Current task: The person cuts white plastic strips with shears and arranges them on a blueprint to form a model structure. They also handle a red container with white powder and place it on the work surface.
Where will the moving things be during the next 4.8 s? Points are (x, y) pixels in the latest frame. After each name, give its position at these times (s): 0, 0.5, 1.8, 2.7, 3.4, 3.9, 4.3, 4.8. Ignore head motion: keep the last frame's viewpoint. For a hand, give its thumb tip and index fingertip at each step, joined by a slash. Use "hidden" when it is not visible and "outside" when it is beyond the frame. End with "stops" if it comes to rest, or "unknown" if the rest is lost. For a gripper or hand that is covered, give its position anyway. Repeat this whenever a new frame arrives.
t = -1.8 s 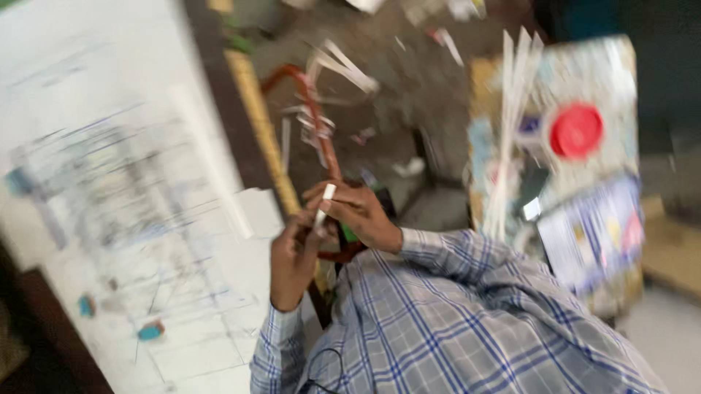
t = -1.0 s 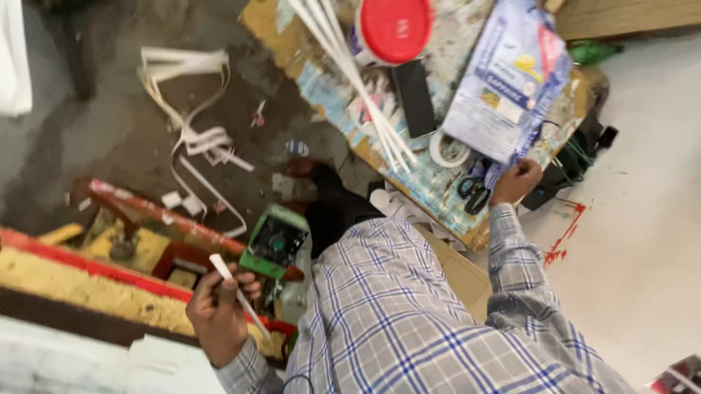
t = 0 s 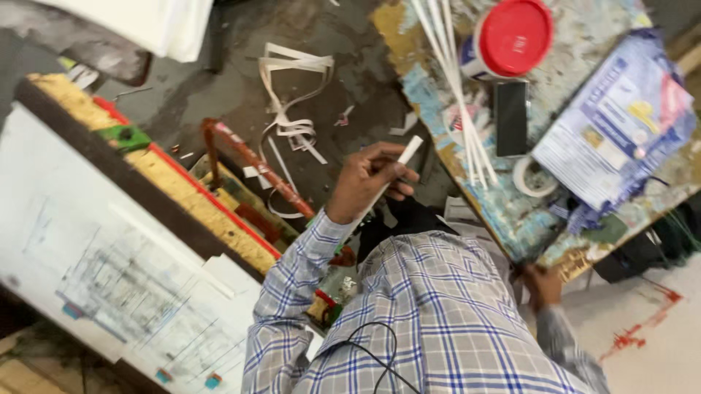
bundle of white strips: (384, 186) (362, 177) (239, 244) (215, 247) (210, 246) (230, 255) (214, 208) (199, 199)
large black shears: (518, 282) (496, 231) (299, 200) (264, 219) (274, 215) (292, 151) (276, 166) (276, 164)
left hand: (397, 165)/(405, 152) (363, 181)/(373, 154) (250, 238)/(248, 213) (243, 233)/(219, 220) (242, 236)/(226, 226) (215, 206)/(187, 180) (146, 186)/(114, 149) (237, 259)/(230, 202)
right hand: (520, 258)/(517, 249) (487, 258)/(497, 264) (323, 244)/(339, 220) (303, 291)/(283, 207) (298, 274)/(301, 203) (313, 197)/(327, 198) (303, 226)/(304, 216) (309, 224)/(311, 220)

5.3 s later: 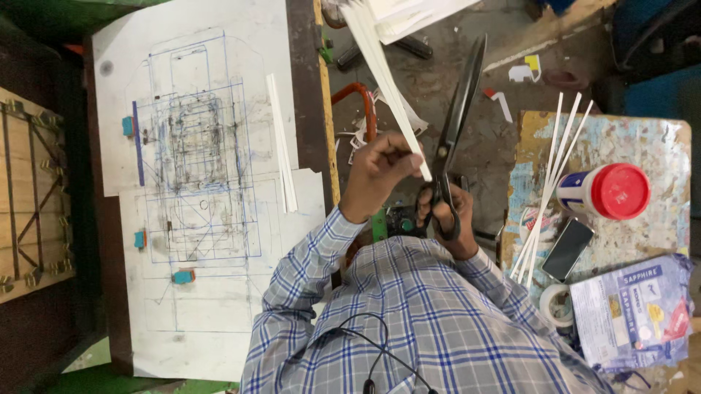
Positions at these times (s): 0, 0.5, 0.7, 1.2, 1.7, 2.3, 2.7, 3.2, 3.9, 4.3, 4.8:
bundle of white strips: (383, 82) (388, 45) (386, 39) (364, 63) (236, 116) (237, 162) stops
bundle of long white strips: (282, 142) (282, 142) (282, 142) (282, 142) (282, 142) (282, 142) (296, 127) (340, 125) (372, 160) (376, 162) (389, 157)
large black shears: (449, 142) (431, 164) (432, 164) (416, 170) (442, 181) (401, 144) (407, 150) (411, 140) (391, 111) (387, 113) (357, 110)
left hand: (417, 160)/(417, 153) (423, 120)/(416, 117) (423, 121)/(415, 118) (402, 126)/(396, 122) (254, 164)/(247, 159) (302, 151)/(271, 149) (337, 165)/(306, 150) (335, 176)/(333, 172) (380, 210)/(396, 208) (379, 212)/(390, 205) (363, 215)/(373, 202)
right hand: (441, 213)/(422, 200) (429, 231)/(417, 192) (426, 228)/(419, 191) (410, 208)/(423, 208) (424, 196)/(431, 203) (396, 191)/(401, 194) (399, 190)/(401, 197) (396, 181)/(395, 183) (389, 176)/(386, 172) (383, 175)/(380, 173) (368, 179)/(376, 180)

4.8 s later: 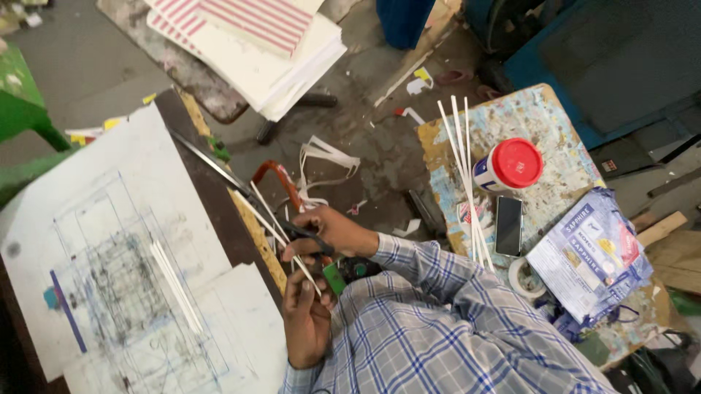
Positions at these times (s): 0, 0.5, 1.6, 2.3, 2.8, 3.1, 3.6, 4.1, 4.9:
bundle of long white strips: (285, 238) (279, 251) (210, 328) (170, 299) (197, 263) (197, 253) (185, 255) (203, 245) (207, 295)
large black shears: (254, 200) (237, 209) (274, 208) (266, 241) (275, 226) (273, 223) (287, 215) (215, 217) (230, 217)
left hand: (306, 283)/(311, 266) (312, 292)/(316, 278) (239, 292)/(236, 291) (269, 285)/(268, 283) (275, 274)/(276, 269) (279, 271)/(278, 266) (278, 267)/(274, 267) (269, 278)/(262, 272) (257, 282)/(253, 274)
right hand: (289, 255)/(299, 251) (283, 262)/(291, 255) (294, 258)/(294, 257) (295, 290)/(293, 286) (297, 276)/(295, 276) (298, 274)/(296, 274) (299, 255)/(299, 255) (237, 261)/(234, 257) (251, 270)/(243, 257)

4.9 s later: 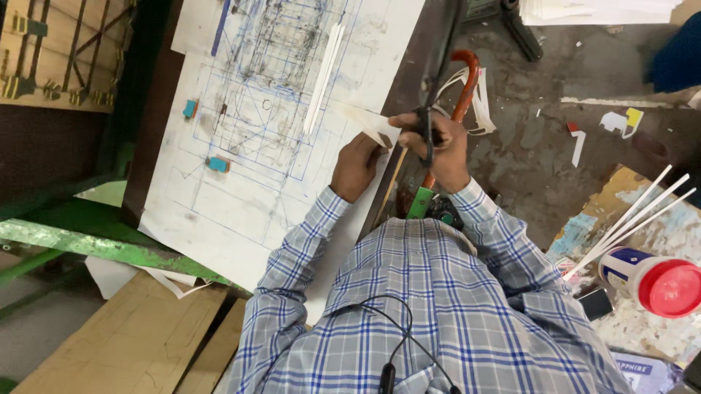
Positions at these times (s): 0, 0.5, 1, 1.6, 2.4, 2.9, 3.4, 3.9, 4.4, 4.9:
bundle of long white strips: (370, 125) (349, 56) (409, 49) outside outside (451, 63) (442, 97) (442, 97) (468, 115) (601, 159)
large black shears: (436, 77) (473, 106) (491, 106) (461, 153) (474, 147) (501, 132) (495, 147) (484, 146) (494, 158) (536, 176)
left hand: (380, 149)/(387, 140) (413, 140)/(415, 135) (435, 144)/(433, 143) (461, 105)/(457, 108) (461, 109)/(458, 113) (459, 135)/(471, 111) (413, 49)/(461, 19) (447, 49)/(455, 17) (468, 64)/(477, 17) (565, 164)/(602, 140)
right hand: (401, 138)/(404, 121) (424, 163)/(425, 155) (448, 165)/(444, 161) (446, 207)/(443, 175) (454, 175)/(455, 185) (460, 178)/(457, 179) (454, 186)/(450, 186) (450, 191)/(447, 190) (460, 191)/(461, 185) (497, 221)/(511, 167)

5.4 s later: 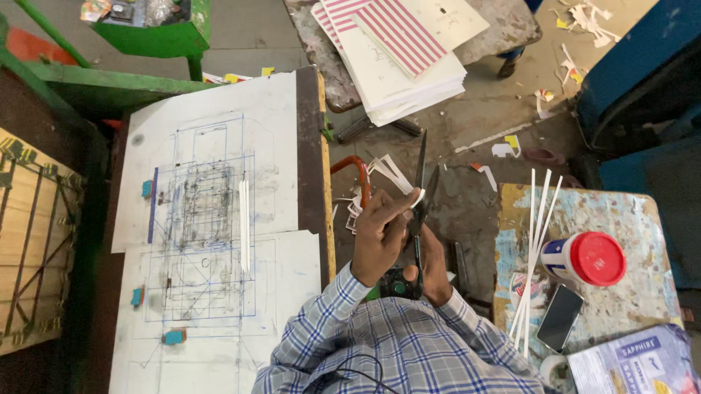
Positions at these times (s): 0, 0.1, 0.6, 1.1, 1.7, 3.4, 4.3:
bundle of long white strips: (416, 200) (414, 201) (354, 205) (284, 240) (280, 227) stops
large black shears: (419, 213) (419, 215) (424, 206) (445, 238) (501, 342) hidden hidden
white and blue plastic tub: (559, 258) (559, 258) (559, 258) (559, 258) (559, 258) (545, 220) outside
round red lid: (598, 258) (598, 258) (598, 258) (598, 258) (598, 258) (587, 224) (245, 281)
left hand: (408, 213)/(415, 190) (406, 213)/(413, 190) (356, 195)/(359, 177) (256, 197)/(253, 184) (360, 270)/(360, 256) (402, 253)/(389, 216) (249, 391)/(227, 375)
right hand: (410, 271)/(406, 217) (410, 270)/(407, 217) (416, 236)/(420, 247) (439, 261)/(442, 271) (486, 344)/(481, 351) (518, 220)/(550, 181) (281, 258)/(242, 257)

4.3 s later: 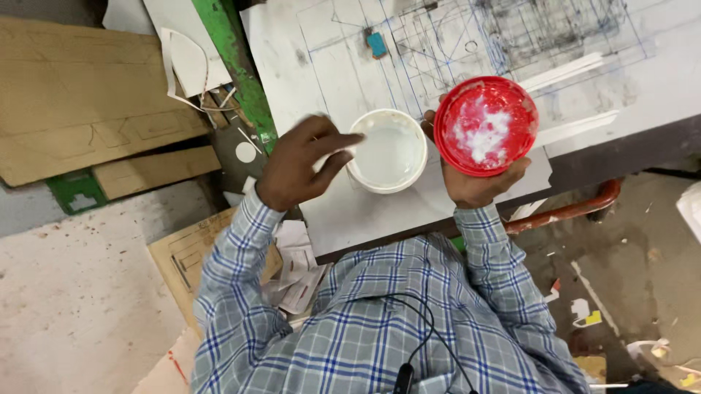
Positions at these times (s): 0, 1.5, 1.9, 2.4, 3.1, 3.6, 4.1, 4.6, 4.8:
round red lid: (485, 126) (491, 167) (502, 173) (531, 182) (489, 165) (477, 171) (513, 177) (524, 197) (509, 193)
left hand: (354, 169)/(363, 138) (434, 186)/(470, 165) (418, 187)/(446, 162) (373, 157)/(383, 157) (439, 223)/(491, 170) (437, 221)/(476, 209) (432, 207)/(480, 171) (457, 233)/(474, 158) (456, 277)/(500, 214)
right hand: (528, 165)/(496, 99) (546, 210)/(499, 140) (552, 228)/(531, 147) (571, 232)/(577, 160) (428, 194)/(534, 197) (514, 206)/(466, 160) (554, 240)/(523, 142) (458, 241)/(564, 238) (433, 213)/(521, 250)

